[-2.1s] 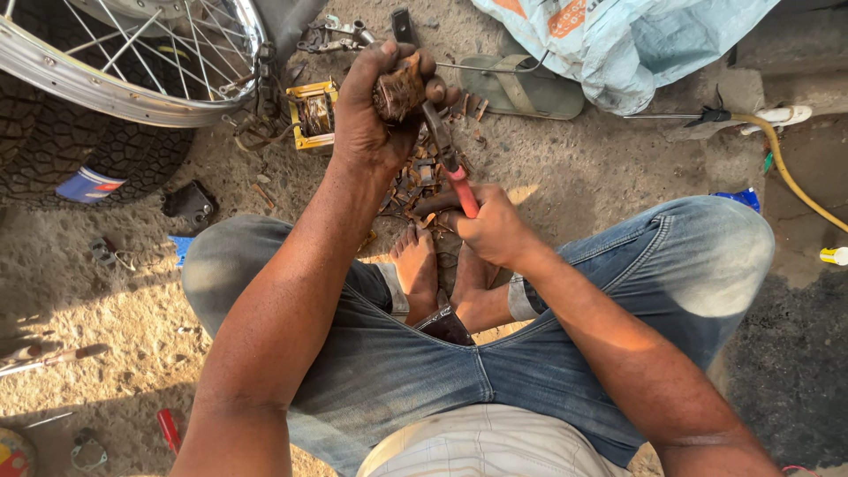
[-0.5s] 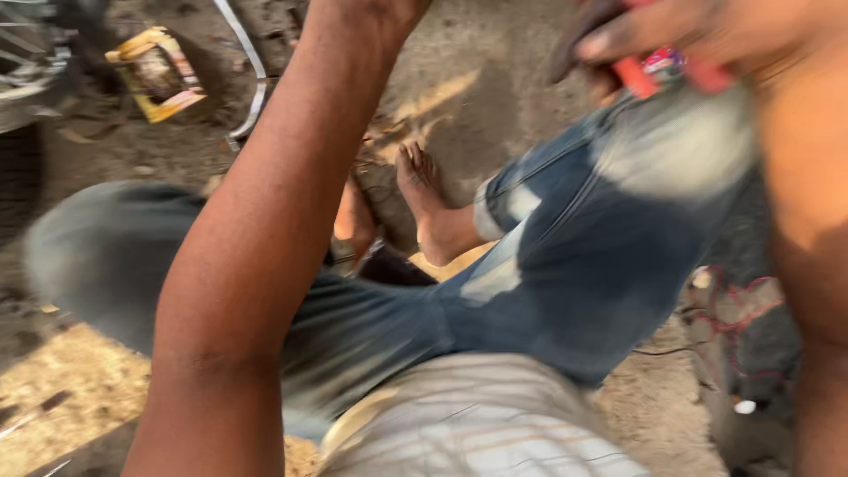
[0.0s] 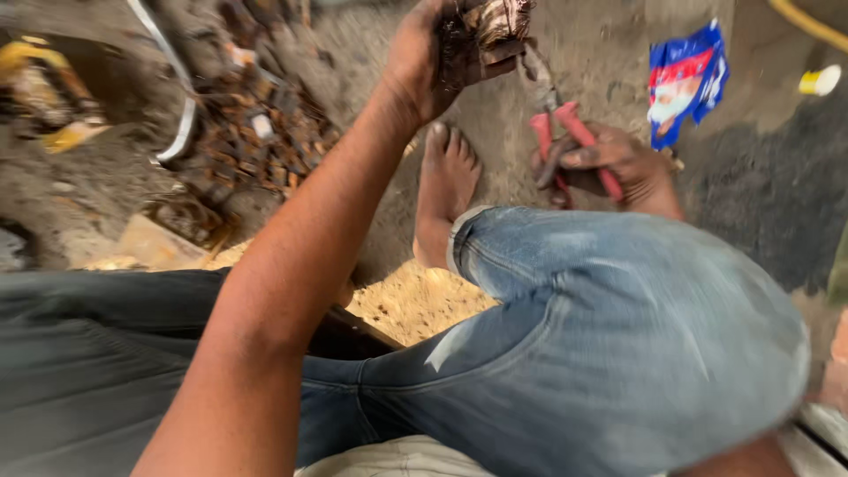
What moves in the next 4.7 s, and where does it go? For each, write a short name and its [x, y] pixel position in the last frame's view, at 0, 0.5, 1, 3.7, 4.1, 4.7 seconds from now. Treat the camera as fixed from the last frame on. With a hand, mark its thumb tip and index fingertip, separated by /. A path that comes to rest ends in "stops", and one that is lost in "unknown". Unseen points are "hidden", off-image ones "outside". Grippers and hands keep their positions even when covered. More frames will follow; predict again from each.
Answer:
red-handled pliers: [555, 113] [559, 121] [554, 125] [518, 144] [538, 130] [538, 130]
small transformer coil with copper windings: [493, 24] [528, 38] [541, 43] hidden [498, 74] [520, 71]
left hand: [454, 0]/[501, 4] [497, 5]/[514, 21] [502, 39]/[507, 35] unknown
right hand: [576, 167]/[553, 173] [557, 171]/[541, 175] [559, 171]/[541, 180] [502, 181]/[515, 192] [538, 98]/[555, 46] [537, 86]/[541, 56]

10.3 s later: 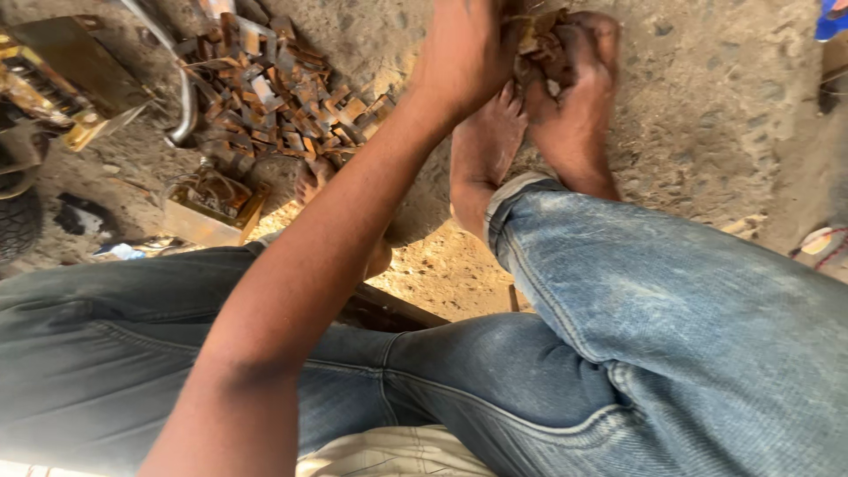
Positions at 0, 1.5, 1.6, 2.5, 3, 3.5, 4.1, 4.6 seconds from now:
small transformer coil with copper windings: [541, 40] [510, 64] [506, 62] [511, 80] [516, 56] [534, 56] [541, 59] [555, 42]
right hand: [543, 71]/[552, 32] [511, 94]/[514, 55] [512, 93]/[512, 55] [508, 108]/[514, 73] [513, 85]/[519, 47] [537, 78]/[537, 57] [545, 67]/[552, 52] [556, 57]/[559, 41]

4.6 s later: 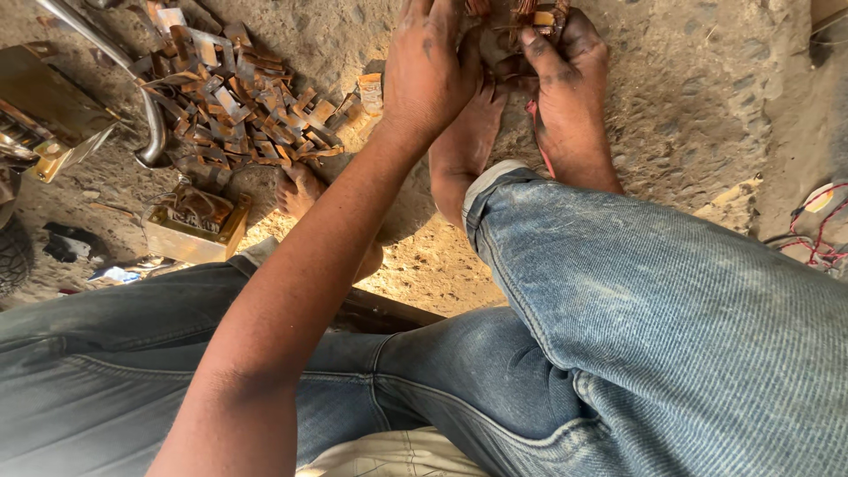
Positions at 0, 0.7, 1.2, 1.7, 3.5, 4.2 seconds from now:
red-handled pliers: [535, 109] [535, 109] [535, 109] [535, 109] [515, 95] hidden
small transformer coil with copper windings: [523, 16] [513, 37] [515, 37] [469, 50] [235, 30] hidden
left hand: [470, 38]/outside [500, 72]/[497, 8] [521, 64]/[500, 16] [482, 80]/[465, 45] outside unknown
right hand: [527, 32]/[527, 14] [549, 7]/[541, 31] [553, 9]/[546, 35] outside/[550, 23] [533, 67]/[534, 59] outside

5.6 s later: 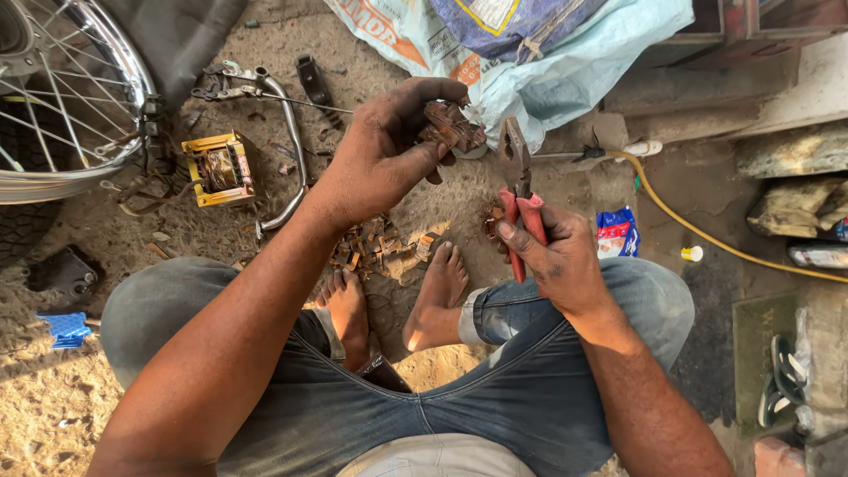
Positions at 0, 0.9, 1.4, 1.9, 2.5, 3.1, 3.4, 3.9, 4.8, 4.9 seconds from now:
red-handled pliers: [521, 193] [504, 185] [484, 189] [490, 191] [484, 203] [485, 200] [475, 206] [481, 206] [483, 199] [471, 190]
small transformer coil with copper windings: [450, 127] [430, 130] [444, 123] [457, 116] [430, 119] [432, 126] [433, 116] [450, 126] [438, 127] [437, 127]
left hand: [433, 150]/[461, 94] [437, 143]/[427, 49] [425, 142]/[458, 53] [482, 160]/[460, 40] [436, 51]/[428, 122] [438, 42]/[437, 110] [435, 46]/[449, 104] [472, 79]/[466, 116] [449, 69]/[441, 113] [438, 67]/[434, 94]
right hand: [505, 229]/[505, 223] [499, 222]/[506, 186] [481, 223]/[489, 193] [479, 233]/[483, 215] [469, 246]/[491, 227] [478, 242]/[484, 216] [474, 255]/[470, 227] [468, 251]/[478, 238] [475, 242]/[475, 211] [470, 243]/[481, 220]

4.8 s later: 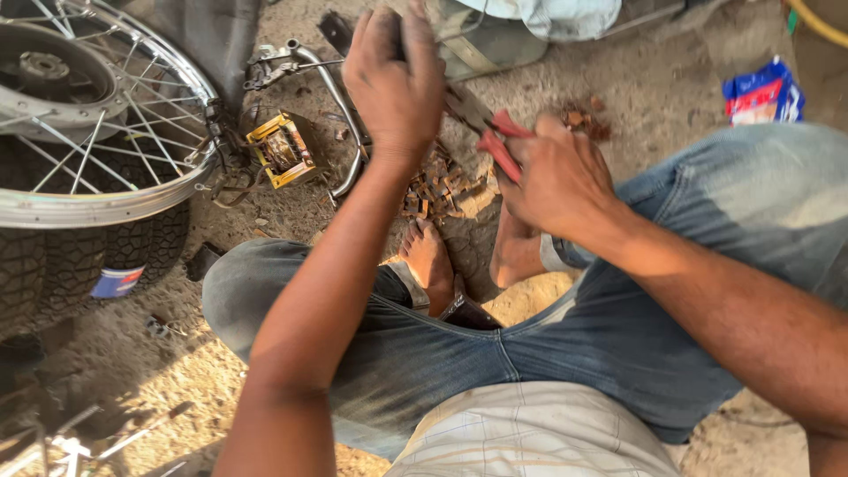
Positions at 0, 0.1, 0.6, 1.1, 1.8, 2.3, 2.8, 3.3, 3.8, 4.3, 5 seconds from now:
red-handled pliers: [489, 130] [476, 125] [495, 143] [486, 120] [505, 108] [492, 120] [484, 129] [477, 130] [476, 127] [537, 105] [530, 87]
small transformer coil with copper windings: [412, 68] [413, 68] [395, 77] [409, 78] [402, 67] [398, 61] [412, 66] [415, 60] [396, 46] [399, 66] [438, 68]
left hand: outside/[411, 51] [383, 1]/[399, 32] [348, 9]/[388, 49] [381, 11]/[394, 64] outside/[392, 29] outside/[401, 19] outside/[407, 39] outside/[415, 26] outside outside/[405, 7] [428, 30]/[438, 39]
right hand: [500, 179]/[490, 146] [498, 182]/[505, 153] [499, 199]/[492, 155] [491, 166]/[499, 129] [503, 165]/[509, 123] [500, 174]/[492, 129] [500, 180]/[485, 146] [487, 181]/[479, 150] [484, 172]/[482, 137] [533, 157]/[537, 118] [530, 136]/[538, 92]

